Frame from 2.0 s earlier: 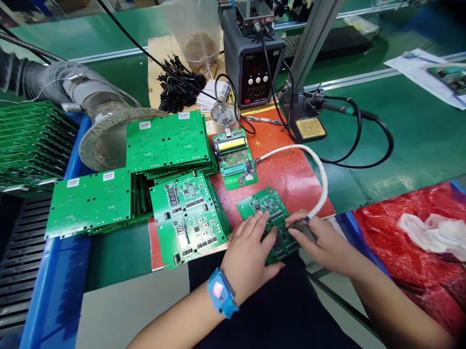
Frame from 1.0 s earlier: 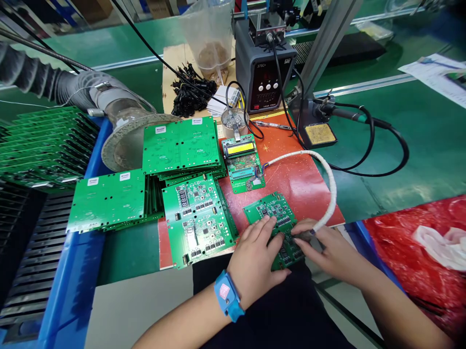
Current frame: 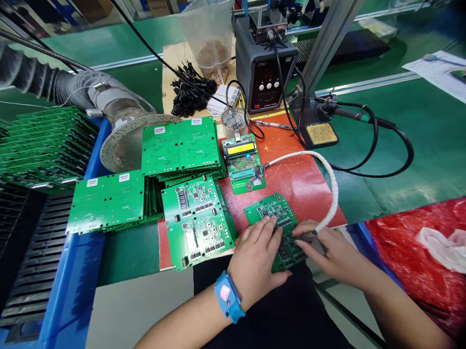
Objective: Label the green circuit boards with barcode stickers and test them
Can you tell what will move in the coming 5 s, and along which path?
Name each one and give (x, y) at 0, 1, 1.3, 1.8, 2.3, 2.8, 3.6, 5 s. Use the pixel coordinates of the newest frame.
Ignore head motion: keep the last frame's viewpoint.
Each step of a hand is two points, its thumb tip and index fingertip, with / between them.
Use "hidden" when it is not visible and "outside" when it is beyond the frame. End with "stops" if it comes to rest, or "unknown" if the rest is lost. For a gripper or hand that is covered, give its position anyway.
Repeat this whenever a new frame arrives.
left hand: (289, 274)/(283, 229) (303, 280)/(279, 210) (301, 273)/(279, 209) stops

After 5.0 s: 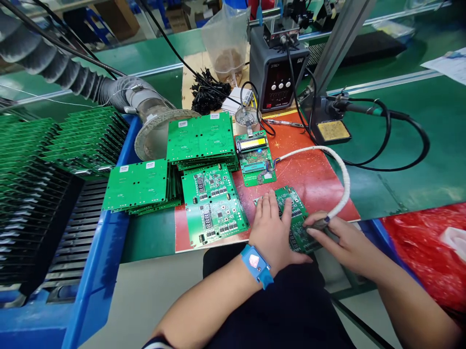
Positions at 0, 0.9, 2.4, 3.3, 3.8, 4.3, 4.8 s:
test probe with white cable: (328, 219) (328, 218) (308, 189) (304, 187) stops
green circuit board with digit displays: (286, 222) (286, 223) (216, 203) (211, 206) stops
left hand: (311, 262)/(289, 199) (312, 263)/(288, 199) (218, 247)/(215, 181) (277, 293)/(280, 281) (279, 260)/(287, 254) (304, 261)/(294, 221) (306, 264)/(294, 219)
right hand: (311, 231)/(306, 224) (311, 231)/(306, 224) (292, 198)/(288, 191) (289, 199)/(286, 193) stops

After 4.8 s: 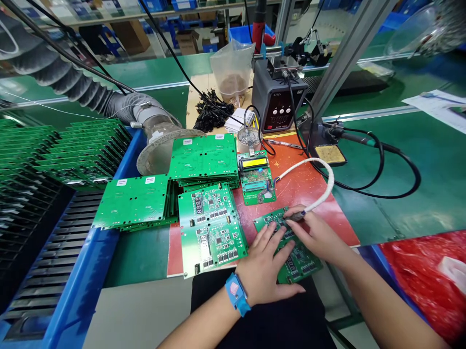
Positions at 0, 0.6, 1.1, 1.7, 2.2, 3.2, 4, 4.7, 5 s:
test probe with white cable: (304, 212) (312, 216) (328, 242) (325, 246) (324, 245) (323, 245) (354, 241) (310, 216) (310, 218)
green circuit board with digit displays: (287, 245) (287, 245) (287, 245) (287, 245) (287, 245) (285, 244) (289, 248) (216, 223) (216, 224)
left hand: (308, 296)/(295, 243) (302, 287)/(295, 244) (300, 284)/(295, 244) (298, 282)/(295, 244) (302, 286)/(292, 232) (313, 287)/(287, 223) (313, 296)/(295, 222) (226, 270)/(223, 200) (225, 270)/(220, 201)
right hand: (290, 222)/(286, 217) (296, 225)/(291, 218) (310, 253)/(304, 244) (308, 254)/(304, 250) (309, 255)/(303, 249) (309, 254)/(303, 251) (329, 247)/(322, 239) (295, 224)/(291, 218) (294, 226)/(291, 220)

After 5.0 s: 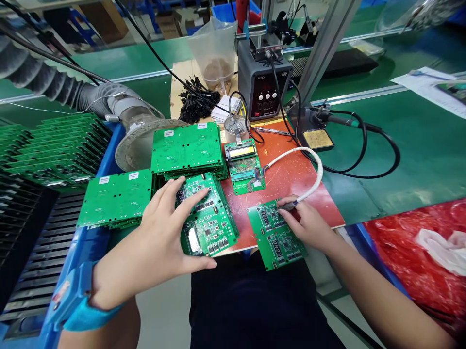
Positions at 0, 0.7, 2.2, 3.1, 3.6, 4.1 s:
green circuit board with digit displays: (204, 215) (203, 216) (197, 222) stops
left hand: (212, 257)/(204, 191) (209, 261)/(199, 190) (292, 280)/(280, 229) (287, 267)/(280, 229) stops

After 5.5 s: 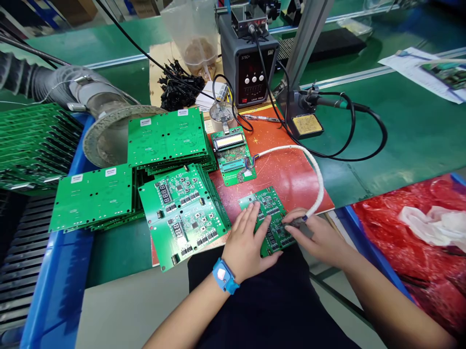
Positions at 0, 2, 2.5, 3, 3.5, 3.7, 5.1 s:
test probe with white cable: (306, 217) hidden (293, 227) (297, 228) (328, 206) (311, 192) (125, 211)
small bunch of green circuit boards: (268, 221) (265, 225) (266, 223) (266, 224) (286, 267) (274, 319) hidden
left hand: (277, 250)/(271, 218) (288, 254)/(262, 200) (290, 256)/(265, 199) (290, 258)/(270, 195) (298, 307)/(289, 228) outside/(277, 274) outside/(17, 217)

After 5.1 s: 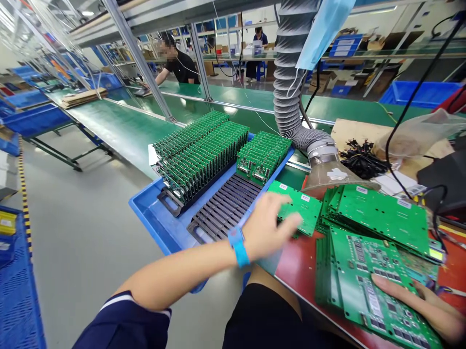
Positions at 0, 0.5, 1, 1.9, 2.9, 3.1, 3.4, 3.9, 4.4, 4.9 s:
small bunch of green circuit boards: hidden hidden (280, 184) (241, 185) (246, 164) (248, 146) (250, 139) (226, 180) (233, 183) (225, 183)

